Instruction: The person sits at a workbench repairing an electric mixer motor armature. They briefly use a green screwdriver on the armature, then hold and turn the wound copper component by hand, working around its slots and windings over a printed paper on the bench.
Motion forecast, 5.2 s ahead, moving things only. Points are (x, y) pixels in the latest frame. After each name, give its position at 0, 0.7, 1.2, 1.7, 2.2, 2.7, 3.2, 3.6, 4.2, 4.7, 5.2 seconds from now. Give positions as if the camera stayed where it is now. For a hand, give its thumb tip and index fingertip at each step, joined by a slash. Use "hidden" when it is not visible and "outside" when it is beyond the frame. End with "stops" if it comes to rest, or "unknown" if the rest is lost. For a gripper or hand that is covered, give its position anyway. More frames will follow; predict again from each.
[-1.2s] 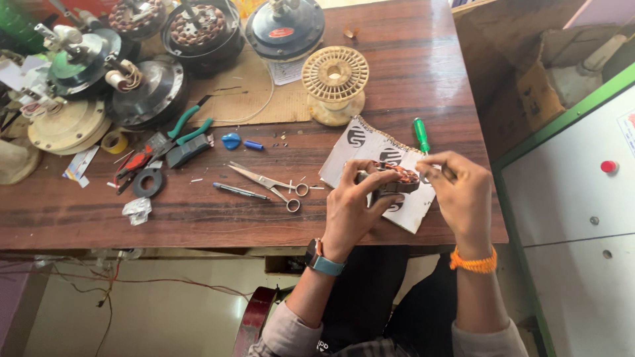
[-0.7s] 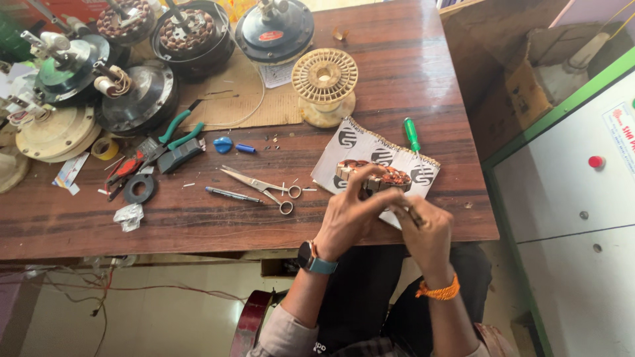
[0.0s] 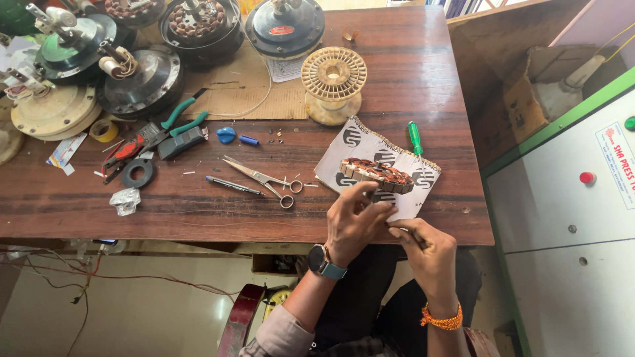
left hand: (396, 211)/(387, 204) (386, 189)/(375, 192) (391, 199)/(386, 168) (384, 192)/(387, 169) (390, 202)/(389, 193) (394, 197)/(389, 194) (398, 192)/(392, 178) (394, 194)/(390, 168) (391, 201)/(384, 197) (382, 190)/(374, 194) (407, 203)/(407, 174)
right hand: (392, 228)/(394, 222) (390, 149)/(393, 150) (411, 146)/(412, 147) (396, 216)/(393, 211) (398, 221)/(397, 216) (406, 187)/(409, 183) (400, 157)/(402, 157) (404, 193)/(405, 187) (402, 214)/(403, 209) (385, 164)/(387, 162) (421, 169)/(423, 167)

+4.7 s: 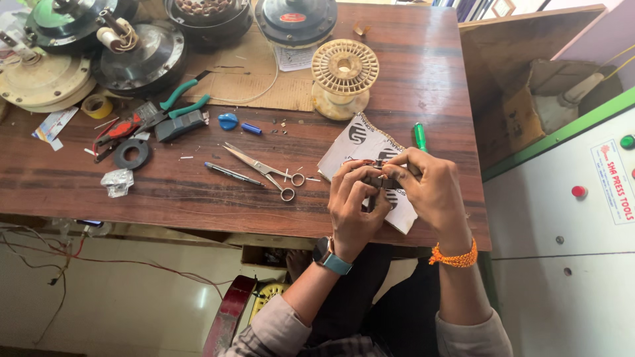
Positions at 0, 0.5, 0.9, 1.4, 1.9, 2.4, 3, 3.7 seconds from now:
copper-wound motor armature: (379, 176) (389, 177) (388, 177) (387, 177) (379, 176) (390, 177) stops
left hand: (382, 189)/(374, 192) (407, 204)/(409, 175) (398, 200)/(419, 187) (394, 204)/(387, 201) (384, 191)/(377, 192) (407, 198)/(410, 174) (402, 208)/(405, 202) (417, 204)/(384, 170)
right hand: (387, 163)/(390, 161) (422, 171)/(424, 170) (408, 202)/(410, 199) (407, 216)/(411, 214) (391, 161)/(399, 158) (428, 186)/(433, 182) (403, 218)/(405, 215) (413, 180)/(417, 176)

